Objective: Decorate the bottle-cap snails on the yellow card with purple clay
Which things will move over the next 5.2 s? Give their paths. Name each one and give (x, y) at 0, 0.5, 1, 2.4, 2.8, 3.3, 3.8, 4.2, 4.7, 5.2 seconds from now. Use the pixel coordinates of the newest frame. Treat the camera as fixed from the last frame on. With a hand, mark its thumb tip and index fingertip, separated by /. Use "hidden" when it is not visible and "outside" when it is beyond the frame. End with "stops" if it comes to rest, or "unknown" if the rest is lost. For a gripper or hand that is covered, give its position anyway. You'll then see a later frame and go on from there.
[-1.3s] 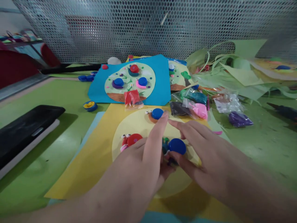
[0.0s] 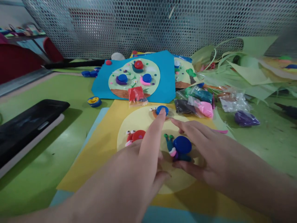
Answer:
left hand: (160, 166)/(162, 117) (157, 166)/(176, 114) (156, 163)/(169, 112) (117, 124)/(123, 90) (133, 148)/(135, 100) (131, 142)/(133, 99) (136, 146)/(134, 101) (135, 148)/(134, 100) (133, 159)/(139, 100) (129, 158)/(138, 100)
right hand: (178, 155)/(173, 124) (174, 154)/(169, 123) (170, 152)/(169, 119) (171, 149)/(170, 115) (172, 143)/(169, 116) (176, 140)/(169, 116) (177, 140)/(169, 118) (177, 141)/(169, 119) (175, 144)/(169, 120) (169, 156)/(167, 121)

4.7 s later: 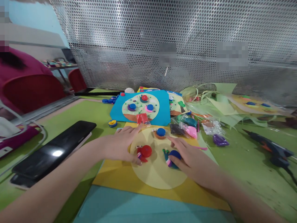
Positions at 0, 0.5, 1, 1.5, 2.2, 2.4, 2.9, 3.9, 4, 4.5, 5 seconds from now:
bag of red clay: (142, 118) (142, 118) (142, 118) (142, 118) (142, 118) (142, 118) (142, 118) (154, 120) (156, 127) (139, 125) (140, 126)
bag of pink clay: (191, 131) (191, 131) (191, 131) (191, 131) (191, 131) (191, 131) (188, 131) (186, 137) (185, 135) (178, 145) (178, 145)
bag of black clay: (176, 128) (176, 128) (176, 128) (176, 128) (176, 128) (176, 128) (176, 128) (172, 127) (172, 127) (168, 127) (168, 127)
bag of teal clay: (189, 121) (189, 121) (189, 121) (189, 121) hidden hidden hidden hidden hidden (182, 135) (184, 135)
left hand: (143, 165)/(146, 124) (139, 165)/(146, 124) (142, 159)/(147, 123) (143, 132)/(143, 119) (143, 130)/(142, 118) (139, 125)/(140, 116) (133, 120)/(135, 108) (141, 111)/(133, 101) (142, 111)/(133, 101) (142, 122)/(142, 123) (143, 124)/(143, 127)
right hand: (171, 156)/(167, 139) (167, 165)/(165, 140) (163, 168)/(159, 142) (197, 125)/(198, 132) (183, 131)/(185, 126) (184, 129)/(186, 124) (184, 126)/(184, 121) (179, 131)/(178, 130) (180, 131)/(179, 126) (185, 129)/(185, 122) (191, 128)/(179, 118)

